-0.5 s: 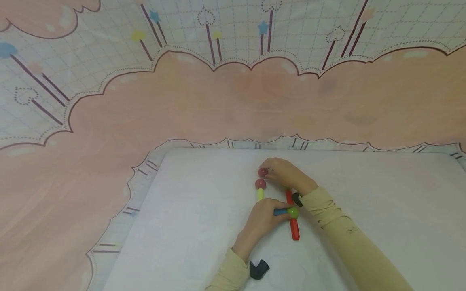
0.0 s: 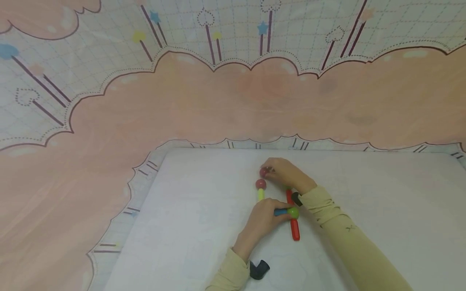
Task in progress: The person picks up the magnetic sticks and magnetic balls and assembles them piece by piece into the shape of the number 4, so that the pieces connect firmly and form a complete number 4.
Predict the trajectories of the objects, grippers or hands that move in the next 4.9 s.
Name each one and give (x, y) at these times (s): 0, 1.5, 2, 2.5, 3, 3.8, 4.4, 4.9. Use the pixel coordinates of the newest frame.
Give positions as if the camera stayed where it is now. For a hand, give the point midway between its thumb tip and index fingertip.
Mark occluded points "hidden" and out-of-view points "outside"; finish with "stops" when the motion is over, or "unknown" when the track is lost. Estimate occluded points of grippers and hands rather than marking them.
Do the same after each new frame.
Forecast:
red magnetic ball: (264, 173) (273, 172) (277, 174) (283, 176) (289, 181) (299, 190) (305, 199) (312, 207)
left hand: (289, 211) (289, 211) (289, 211) (289, 211) (287, 212) (285, 215) (288, 216) (290, 222)
right hand: (258, 173) (267, 173) (271, 176) (277, 180) (283, 184) (294, 194) (302, 201) (309, 209)

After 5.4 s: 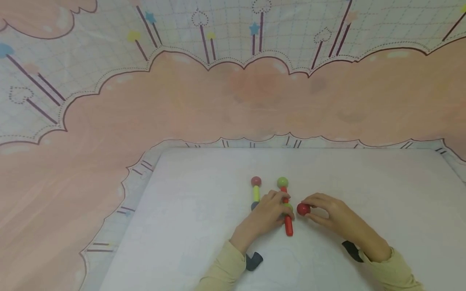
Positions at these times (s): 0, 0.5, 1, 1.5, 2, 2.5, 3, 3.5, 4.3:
red magnetic ball: (303, 209) (302, 214) (301, 224) (301, 234) (298, 240) (294, 240) (293, 241) (293, 241) hidden
right hand: (300, 211) (299, 216) (297, 227) (294, 237) (291, 241) stops

